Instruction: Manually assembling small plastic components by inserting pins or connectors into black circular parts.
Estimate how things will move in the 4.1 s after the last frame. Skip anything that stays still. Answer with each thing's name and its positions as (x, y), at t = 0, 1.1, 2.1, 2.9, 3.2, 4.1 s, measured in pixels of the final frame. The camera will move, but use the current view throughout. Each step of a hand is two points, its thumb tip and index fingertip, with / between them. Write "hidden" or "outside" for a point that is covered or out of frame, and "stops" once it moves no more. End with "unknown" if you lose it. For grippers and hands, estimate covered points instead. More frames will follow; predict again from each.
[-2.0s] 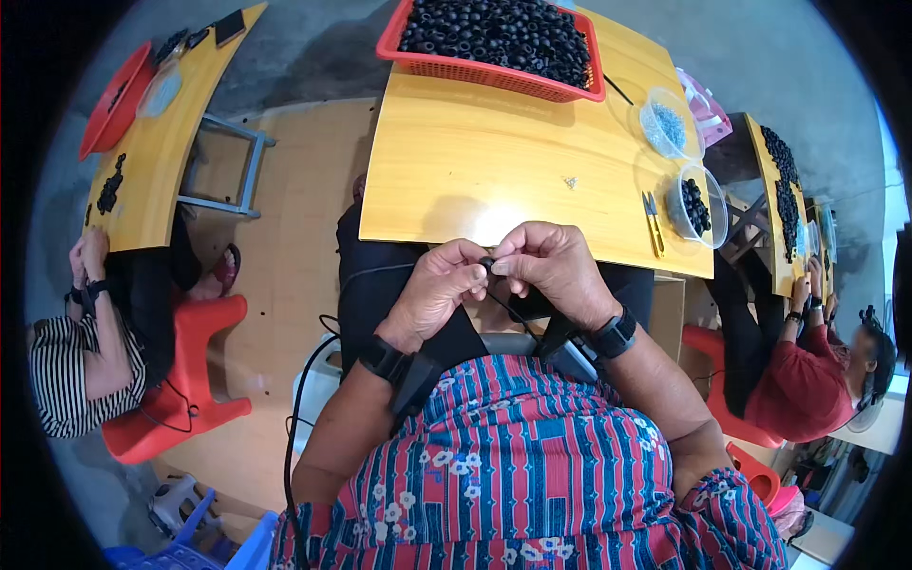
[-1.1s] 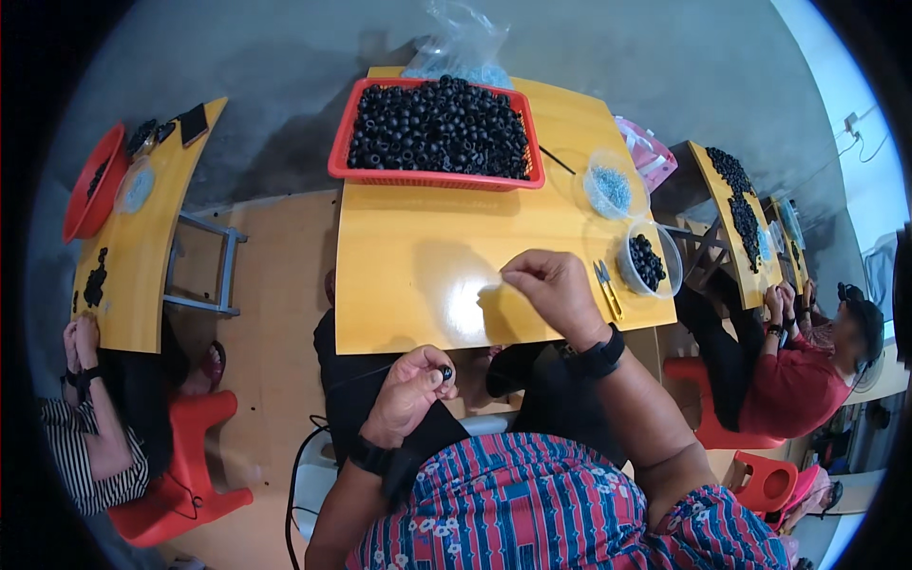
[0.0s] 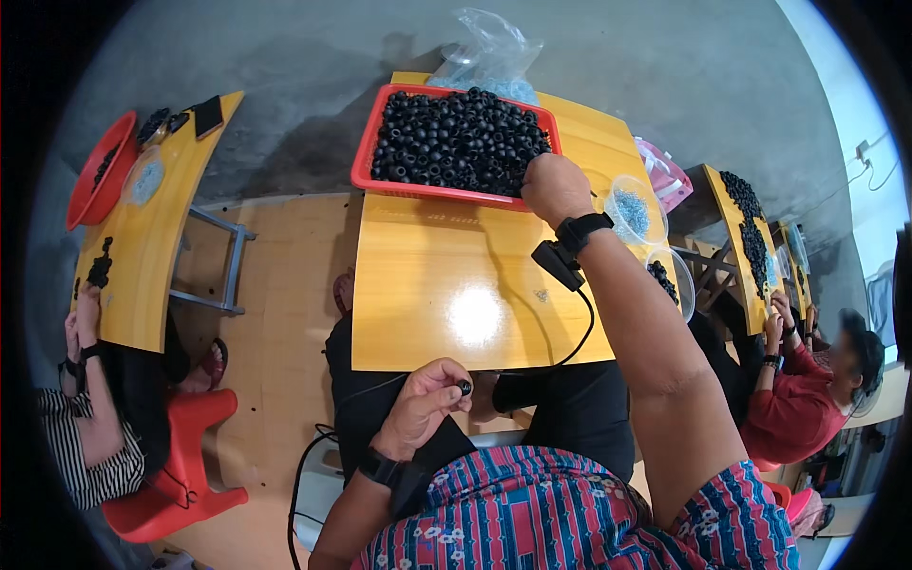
black round plastic cap: (463, 386) (456, 377) (480, 402) stops
small black plastic insert: hidden (470, 365) hidden hidden (511, 389) (501, 403)
left hand: (457, 390)/(461, 384) (448, 383)/(455, 365) (473, 410)/(477, 395) stops
right hand: (534, 188)/(531, 185) (476, 372)/(477, 369) (504, 407)/(494, 395) (511, 391)/(512, 385) (517, 388)/(509, 380) (508, 405)/(502, 393)

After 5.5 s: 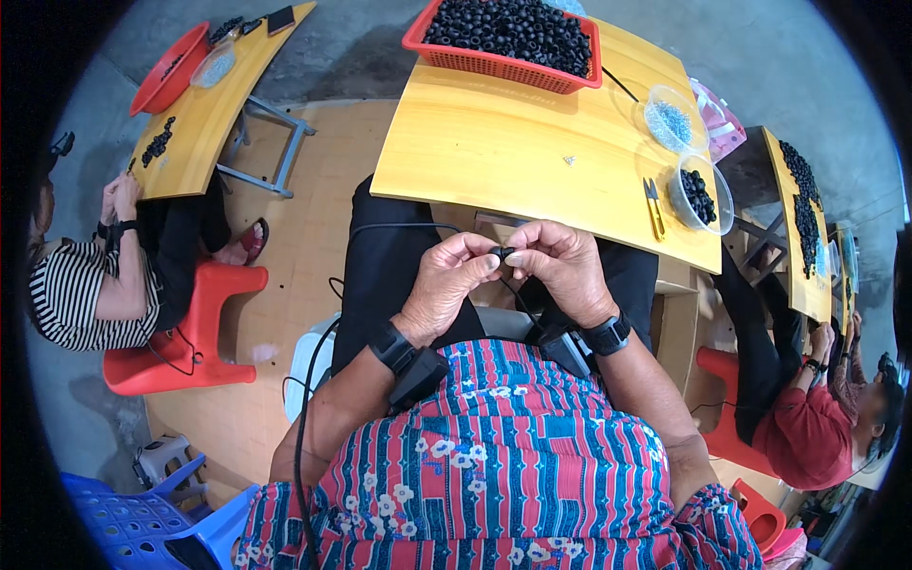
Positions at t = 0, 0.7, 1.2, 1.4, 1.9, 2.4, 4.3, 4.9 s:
right hand: (513, 255)/(509, 247) (509, 254)/(502, 246) (510, 251)/(502, 240) (512, 252)/(502, 243) (514, 252)/(496, 232) (517, 251)/(498, 229) (509, 240)/(500, 242) (509, 244)/(500, 263)

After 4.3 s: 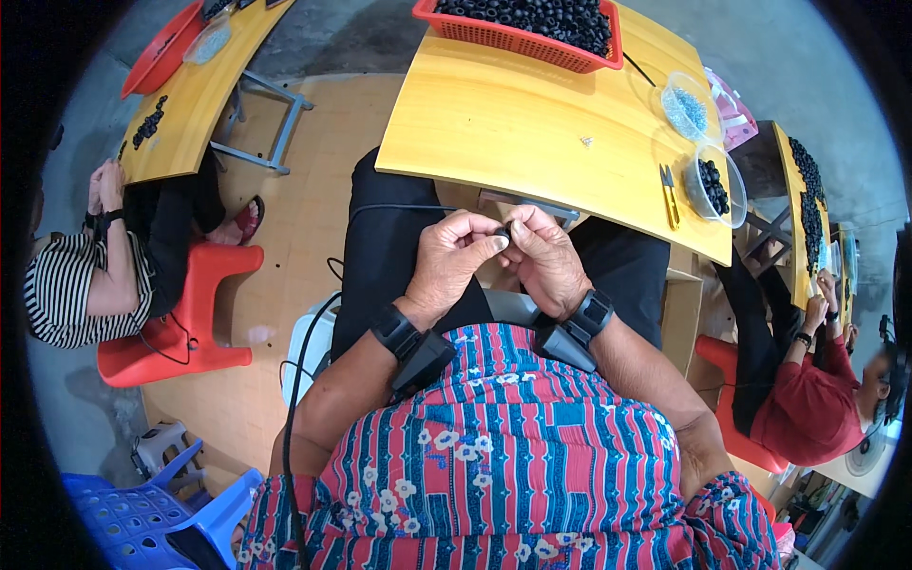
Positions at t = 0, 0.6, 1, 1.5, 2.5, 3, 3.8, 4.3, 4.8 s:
left hand: (501, 241)/(501, 234) (504, 246)/(503, 234) (506, 252)/(505, 240) (509, 251)/(512, 222) (512, 246)/(513, 211) (509, 246)/(509, 214) (501, 250)/(509, 225) (508, 245)/(525, 221) (512, 245)/(533, 224)
right hand: (520, 222)/(509, 224) (519, 226)/(508, 245) (522, 232)/(512, 252) (515, 236)/(502, 244) (510, 241)/(501, 232) (507, 243)/(497, 228) (719, 193)/(731, 191) (587, 53)/(585, 46) (563, 43)/(549, 33)

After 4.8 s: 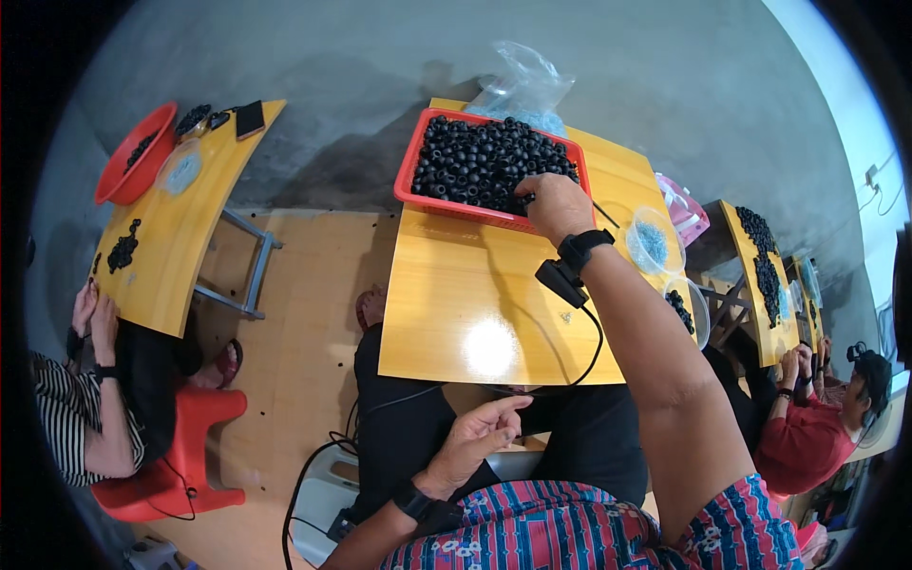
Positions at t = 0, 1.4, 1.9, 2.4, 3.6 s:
black round plastic cap: hidden (530, 287) (508, 413) (505, 423) (503, 414)
left hand: (513, 429)/(526, 401) (504, 420)/(512, 390) (497, 421)/(503, 393) (499, 424)/(502, 417) (498, 413)/(502, 413)
right hand: (538, 204)/(523, 192) (542, 296)/(533, 293) (524, 412)/(514, 418) (517, 420)/(512, 435) (574, 315)/(570, 311)

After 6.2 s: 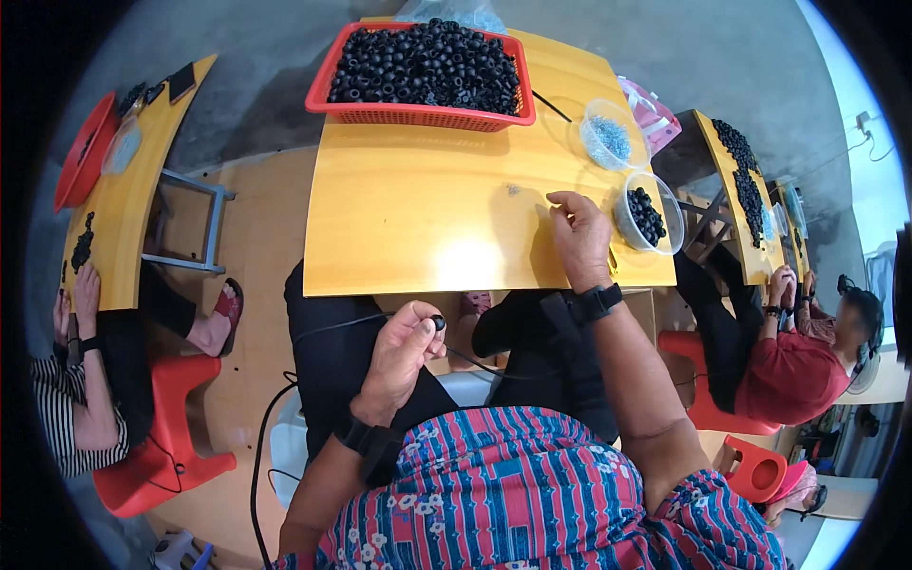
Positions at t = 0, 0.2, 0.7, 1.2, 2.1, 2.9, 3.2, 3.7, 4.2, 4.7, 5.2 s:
small clump of clear blue pins: (512, 190) (512, 190) (510, 193) (507, 194) (525, 168) (526, 169) (526, 169) hidden hidden hidden (529, 183)
right hand: (557, 210)/(553, 199) (538, 209)/(536, 193) (528, 191)/(524, 192) (523, 191)/(522, 192) (569, 199)/(566, 193) (542, 169)/(540, 166) (541, 167)/(539, 169) (570, 168)/(567, 168) (577, 200)/(577, 195) (569, 152)/(569, 126) (562, 181)/(562, 167)

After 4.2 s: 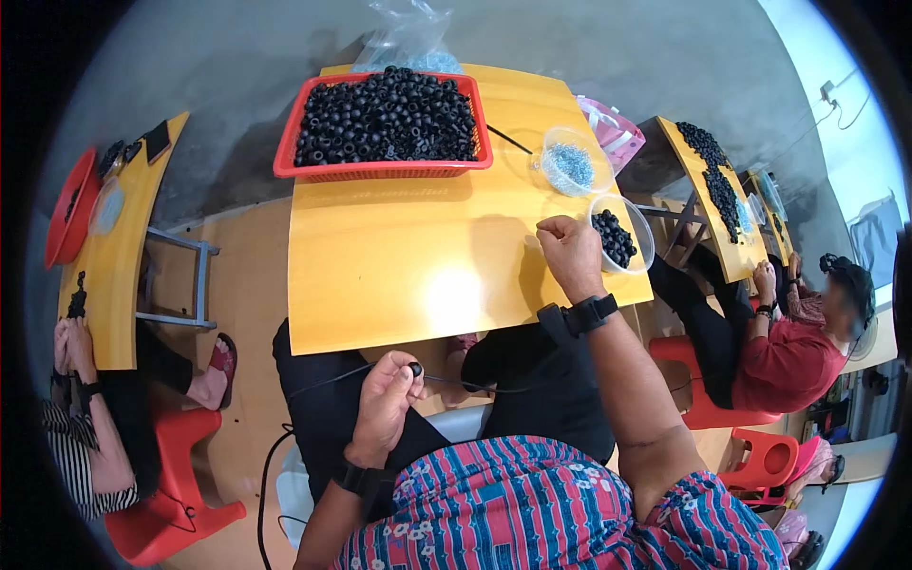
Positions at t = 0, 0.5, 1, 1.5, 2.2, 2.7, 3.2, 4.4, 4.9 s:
black round plastic cap: (415, 369) (421, 368) (419, 367) (419, 370) (418, 370) (413, 352) (408, 333) (413, 310) (414, 305)
small clump of clear blue pins: hidden hidden (496, 221) (495, 219) (497, 229) (452, 276) (436, 305) (443, 282) (446, 280)
left hand: (408, 367)/(415, 366) (413, 366)/(421, 366) (412, 364)/(421, 367) (411, 366)/(421, 368) (408, 368)/(418, 366) (421, 323)/(435, 312) (435, 318)/(438, 310) (443, 291)/(446, 292) (442, 287)/(442, 290)
right hand: (544, 233)/(544, 227) (533, 185)/(530, 158) (529, 215)/(527, 201) (508, 220)/(505, 216) (507, 230)/(506, 227) (468, 275)/(467, 267) (457, 303)/(456, 295) (459, 285)/(454, 281) (460, 281)/(453, 278)

